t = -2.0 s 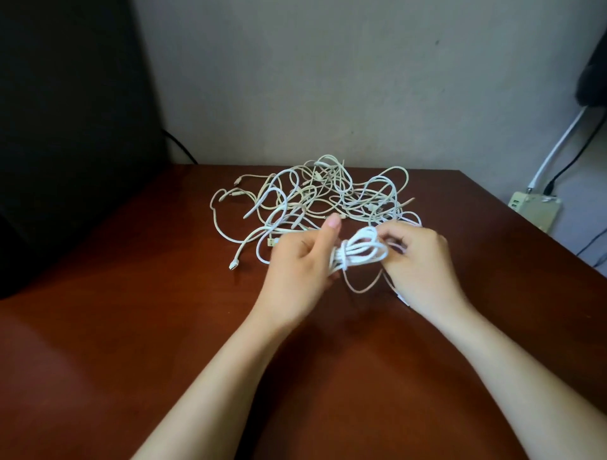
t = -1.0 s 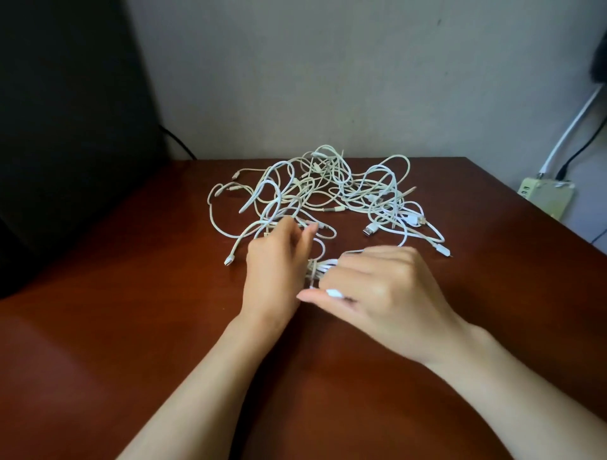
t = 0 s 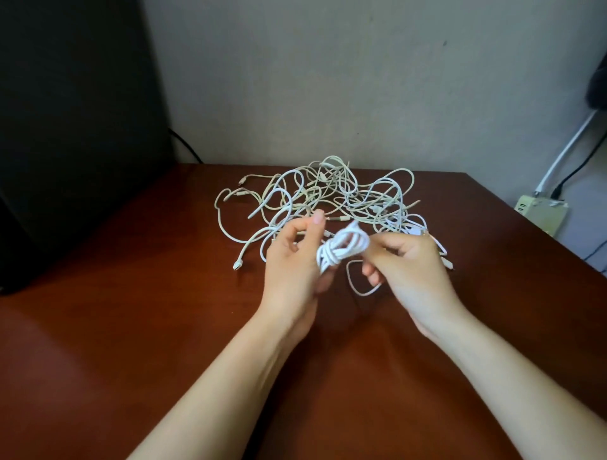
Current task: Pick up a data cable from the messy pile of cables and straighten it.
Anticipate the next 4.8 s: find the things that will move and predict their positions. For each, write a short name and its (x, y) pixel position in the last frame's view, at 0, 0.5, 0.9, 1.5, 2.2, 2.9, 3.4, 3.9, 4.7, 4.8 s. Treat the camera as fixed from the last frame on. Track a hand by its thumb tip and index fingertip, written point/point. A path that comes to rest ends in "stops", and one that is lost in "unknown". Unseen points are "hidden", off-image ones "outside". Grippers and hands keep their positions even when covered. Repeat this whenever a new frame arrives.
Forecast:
coiled white data cable: (336, 249) (336, 250) (355, 234) (351, 235) (335, 235) (363, 249) (361, 253) (356, 251) (351, 248) (349, 247)
left hand: (320, 213)/(324, 233) (310, 211)/(324, 236) (366, 221)/(367, 231) (340, 223)/(346, 260) (326, 218)/(324, 252) (356, 240)/(350, 259) (351, 232)/(343, 266) (390, 256)/(370, 260) (364, 242)/(357, 241) (362, 238)/(356, 239)
right hand: (349, 238)/(349, 260) (343, 249)/(359, 293) (361, 235)/(365, 282) (351, 237)/(357, 279) (342, 257)/(342, 255) (354, 252)/(374, 278) (358, 244)/(372, 246) (367, 229)/(365, 226) (362, 249)/(345, 225) (362, 251)/(342, 229)

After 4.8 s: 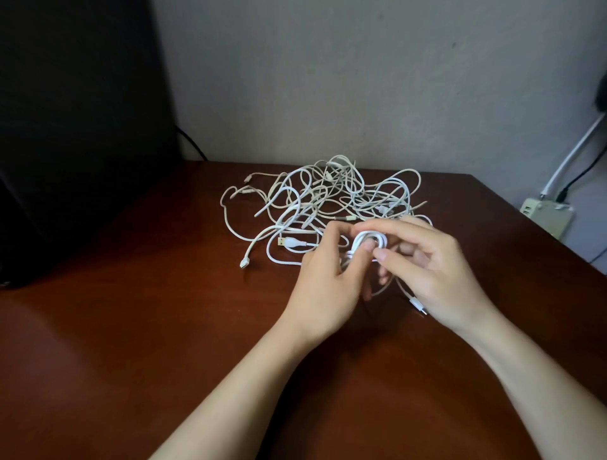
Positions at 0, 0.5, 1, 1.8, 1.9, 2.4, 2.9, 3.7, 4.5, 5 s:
coiled white data cable: (358, 248) (365, 248) (372, 245) (390, 252) (393, 251) (385, 244) (393, 251) (348, 258) (124, 237) (115, 243)
left hand: (371, 238)/(365, 240) (356, 220)/(361, 237) (367, 242)/(385, 247) (392, 269)/(394, 282) (392, 272)/(392, 283) (380, 265)/(383, 266) (384, 267)/(392, 272) (342, 281)/(338, 245) (118, 263)/(115, 245) (113, 255)/(114, 255)
right hand: (372, 252)/(353, 229) (355, 258)/(359, 232) (388, 230)/(380, 218) (396, 215)/(386, 216) (400, 214)/(389, 222) (403, 206)/(389, 218) (398, 212)/(390, 219) (367, 234)/(361, 236) (141, 236)/(138, 200) (110, 249)/(120, 220)

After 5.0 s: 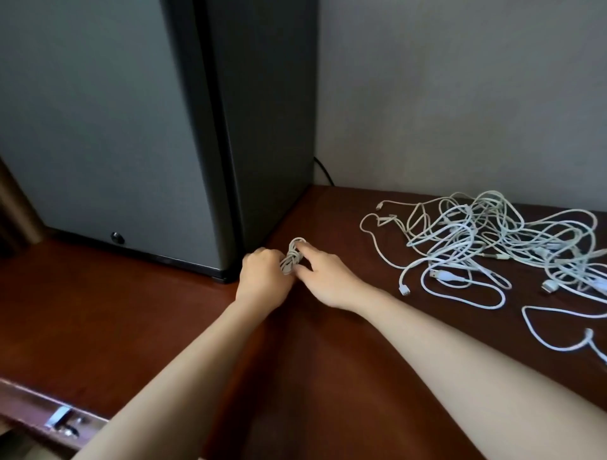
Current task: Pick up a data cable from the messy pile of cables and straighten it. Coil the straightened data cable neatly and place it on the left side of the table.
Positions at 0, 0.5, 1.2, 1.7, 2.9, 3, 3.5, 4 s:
thick white data cable: hidden hidden (448, 249) (451, 255) (481, 247) (482, 252) (466, 260) (460, 280)
left hand: (290, 266)/(286, 266) (384, 260)/(379, 234) (444, 267)/(440, 260) (438, 243)/(460, 247) (455, 248)/(471, 273) (466, 262)/(472, 277) (459, 268)/(455, 270) (471, 297)/(494, 298)
right hand: (292, 261)/(293, 238) (404, 262)/(389, 258) (488, 305)/(474, 263) (501, 289)/(493, 265) outside/(604, 255) outside outside (492, 297)/(483, 268)

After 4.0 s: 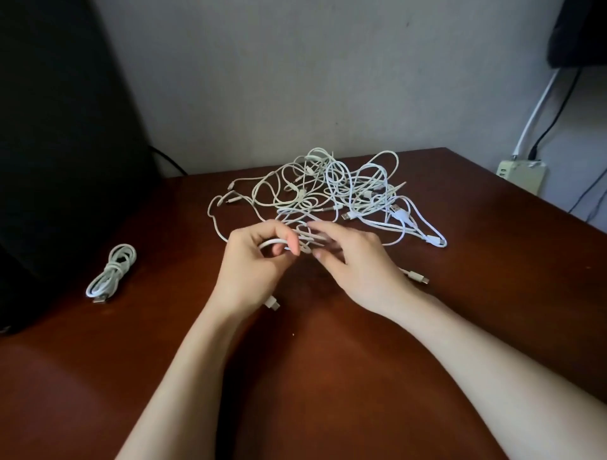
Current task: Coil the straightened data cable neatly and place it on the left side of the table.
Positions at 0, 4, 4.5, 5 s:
thick white data cable: (280, 241) hidden (246, 241) (264, 236)
right hand: (314, 248)/(304, 223) (353, 214)/(353, 198) (306, 262)/(300, 239) (364, 184)/(350, 185)

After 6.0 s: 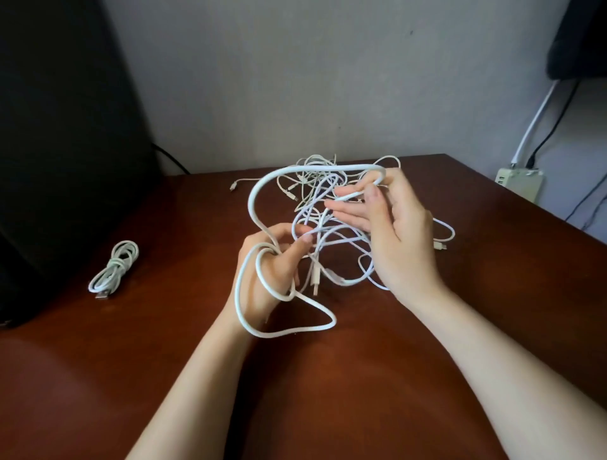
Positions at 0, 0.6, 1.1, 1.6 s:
thick white data cable: (275, 242) (256, 233) (248, 231) (267, 244)
left hand: (310, 230)/(311, 236) (267, 207)/(280, 213) (258, 205)/(273, 209) (291, 227)/(298, 236)
right hand: (369, 183)/(358, 189) (373, 191)/(357, 186) (371, 186)/(348, 177) (364, 193)/(343, 189)

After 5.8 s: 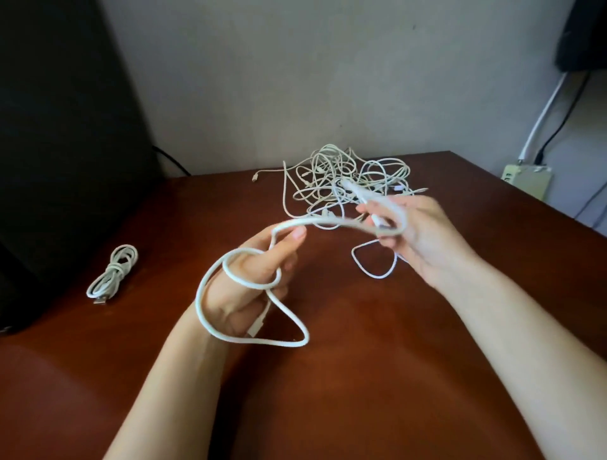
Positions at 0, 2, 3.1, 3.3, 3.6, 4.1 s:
thick white data cable: (275, 242) (293, 222) (304, 247) (314, 245) (313, 245) (296, 242)
left hand: (307, 229)/(307, 222) (286, 206)/(306, 210) (287, 218)/(313, 231) (313, 217)/(337, 263) (295, 207)/(343, 244) (291, 212)/(283, 224)
right hand: (364, 211)/(357, 212) (298, 250)/(302, 232) (312, 234)/(293, 230) (328, 222)/(308, 229) (332, 217)/(323, 237) (329, 218)/(313, 233)

